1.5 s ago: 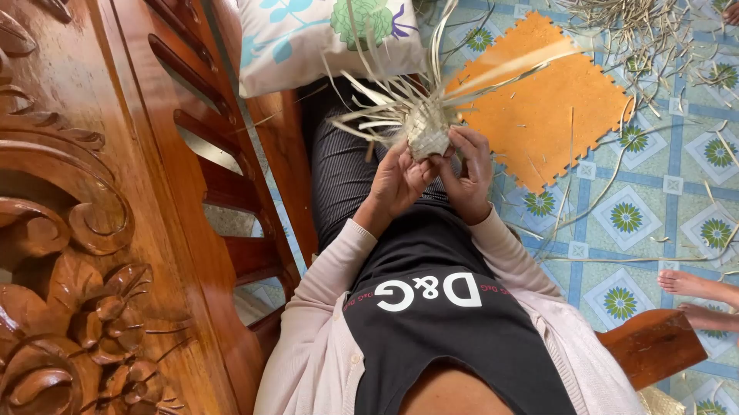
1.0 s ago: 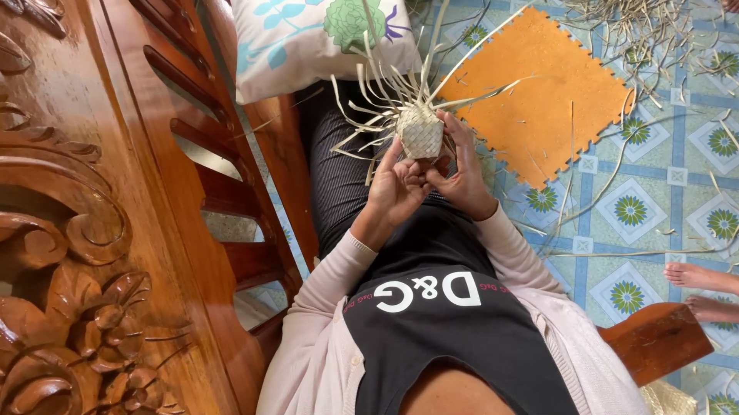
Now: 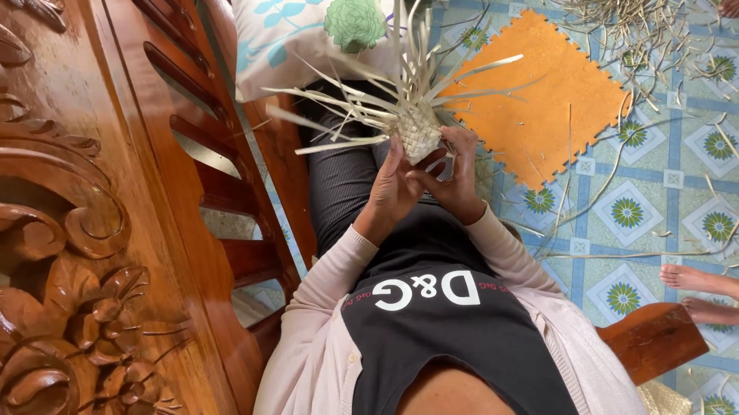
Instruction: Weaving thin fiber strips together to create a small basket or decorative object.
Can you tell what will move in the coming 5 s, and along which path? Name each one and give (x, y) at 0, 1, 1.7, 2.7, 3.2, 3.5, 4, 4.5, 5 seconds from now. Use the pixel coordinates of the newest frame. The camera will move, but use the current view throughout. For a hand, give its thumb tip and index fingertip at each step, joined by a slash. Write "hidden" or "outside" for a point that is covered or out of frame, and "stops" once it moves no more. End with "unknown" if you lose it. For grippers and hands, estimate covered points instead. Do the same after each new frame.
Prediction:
left hand: (394, 131)/(427, 125) (380, 126)/(429, 147) (388, 131)/(436, 149) (419, 152)/(408, 125) (404, 140)/(399, 119) (393, 138)/(396, 125) (394, 136)/(394, 119) (402, 143)/(397, 119) (397, 142)/(397, 120)
right hand: (410, 167)/(446, 125) (420, 162)/(441, 121) (415, 163)/(437, 113) (430, 159)/(446, 126) (433, 157)/(444, 136) (439, 146)/(439, 121) (435, 146)/(426, 135) (447, 143)/(440, 120) (446, 144)/(440, 128)

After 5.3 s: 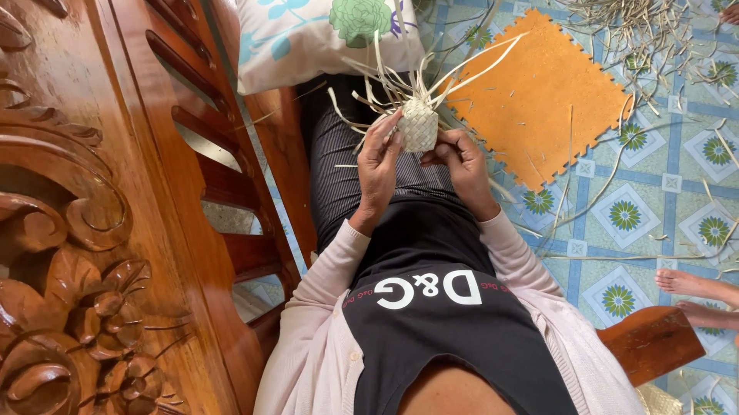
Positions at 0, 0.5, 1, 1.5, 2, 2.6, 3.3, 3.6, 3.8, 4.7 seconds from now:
small woven fiber basket: (418, 127) (425, 137) (424, 139) (432, 147) (432, 146) (438, 148) (441, 153) (432, 148) stops
left hand: (399, 136)/(396, 113) (422, 167)/(410, 118) (426, 166)/(404, 115) (429, 167)/(426, 134) (425, 162)/(431, 140) (421, 161)/(442, 147) (435, 175)/(435, 138) (431, 169)/(416, 128) stops
right hand: (440, 143)/(433, 134) (432, 156)/(449, 130) (431, 158)/(446, 117) (434, 161)/(447, 124) (454, 162)/(435, 139) (443, 154)/(444, 145) (488, 136)/(482, 144) (538, 114)/(542, 126) (535, 121)/(539, 111) (440, 164)/(454, 125)

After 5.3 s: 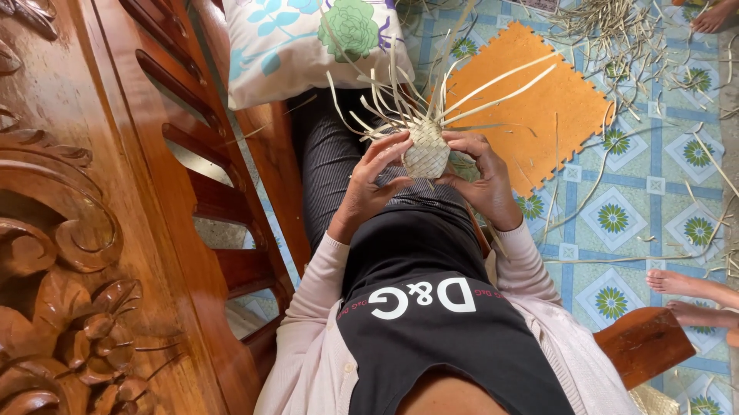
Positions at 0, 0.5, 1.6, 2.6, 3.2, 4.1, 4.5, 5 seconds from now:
small woven fiber basket: (426, 150) (424, 150) (422, 152) (420, 153) (421, 155) (425, 161) stops
left hand: (417, 179)/(411, 138) (415, 182)/(410, 142) (412, 183)/(409, 145) (413, 185)/(410, 147) (412, 184)/(412, 147) (419, 185)/(412, 143) (421, 186)/(414, 153) (419, 179)/(411, 152)
right hand: (432, 179)/(451, 140) (432, 179)/(453, 149) (431, 181)/(438, 157) (431, 181)/(434, 155) (430, 183)/(426, 151) (425, 191)/(427, 149) (424, 195)/(432, 153) (420, 193)/(437, 147)

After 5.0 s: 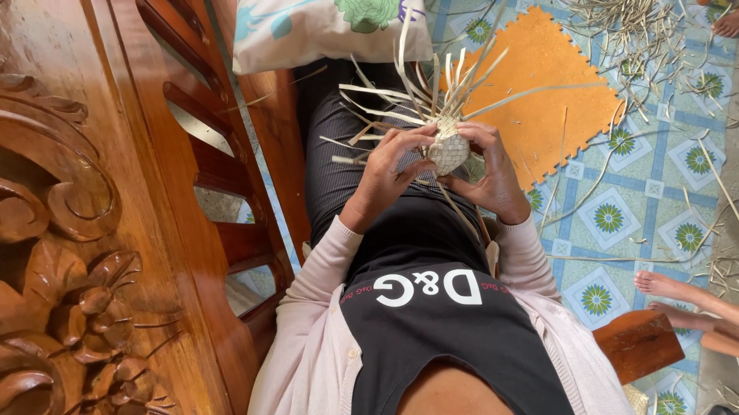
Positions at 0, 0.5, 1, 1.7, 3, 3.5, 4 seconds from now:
left hand: (439, 165)/(434, 135) (434, 160)/(430, 157) (433, 160)/(432, 157) (434, 158)/(435, 150) (436, 163)/(439, 142) (440, 170)/(440, 127) (440, 170)/(425, 116)

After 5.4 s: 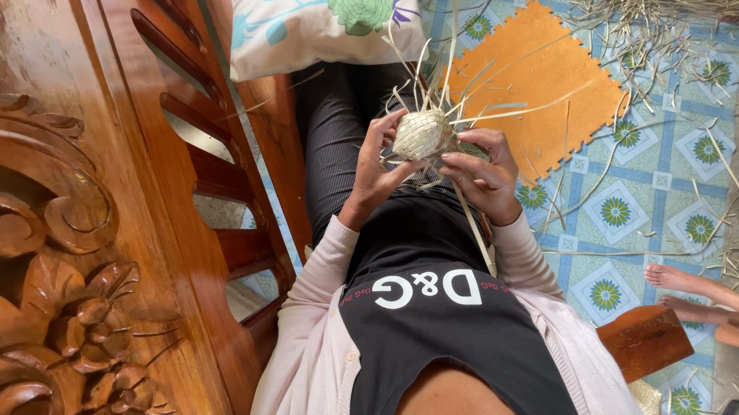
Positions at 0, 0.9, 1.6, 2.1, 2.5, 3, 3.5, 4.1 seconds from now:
small woven fiber basket: (421, 135) (423, 135) (425, 137) (428, 141) (430, 142) (431, 143) (437, 143) (463, 139)
left hand: (426, 161)/(399, 108) (425, 161)/(401, 109) (428, 163)/(405, 112) (432, 167)/(409, 113) (434, 170)/(413, 114) (432, 170)/(413, 117) (426, 166)/(420, 119) (431, 164)/(448, 135)
right hand: (443, 166)/(446, 154) (439, 167)/(438, 157) (437, 168)/(436, 155) (440, 164)/(444, 145) (442, 161)/(447, 141) (445, 161)/(453, 138) (435, 170)/(460, 121) (457, 162)/(462, 138)

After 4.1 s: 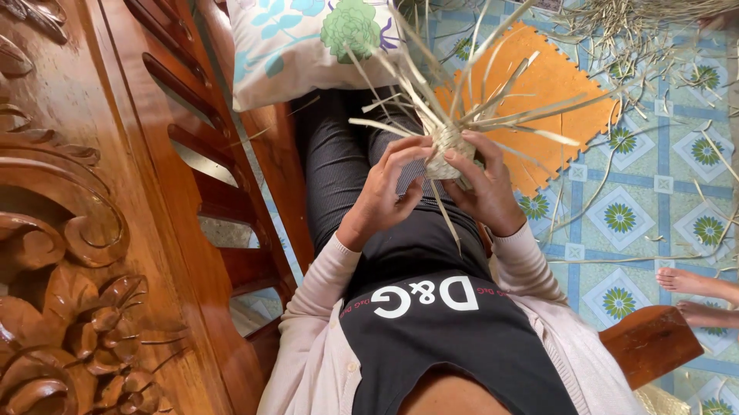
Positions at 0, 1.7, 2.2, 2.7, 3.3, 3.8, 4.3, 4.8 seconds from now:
small woven fiber basket: (448, 152) (464, 140) (463, 141) (463, 137) (460, 137) (451, 143) (441, 150) (431, 156)
left hand: (419, 176)/(430, 148) (451, 211)/(453, 205) (458, 195)/(461, 170) (459, 197)/(461, 168) (455, 192)/(454, 161) (442, 179)/(435, 147) (431, 175)/(412, 133) (423, 170)/(412, 142)
right hand: (446, 175)/(447, 151) (456, 166)/(494, 116) (459, 171)/(494, 120) (457, 167)/(497, 124) (454, 166)/(492, 130) (446, 169)/(484, 130) (441, 173)/(471, 130) (431, 180)/(450, 145)

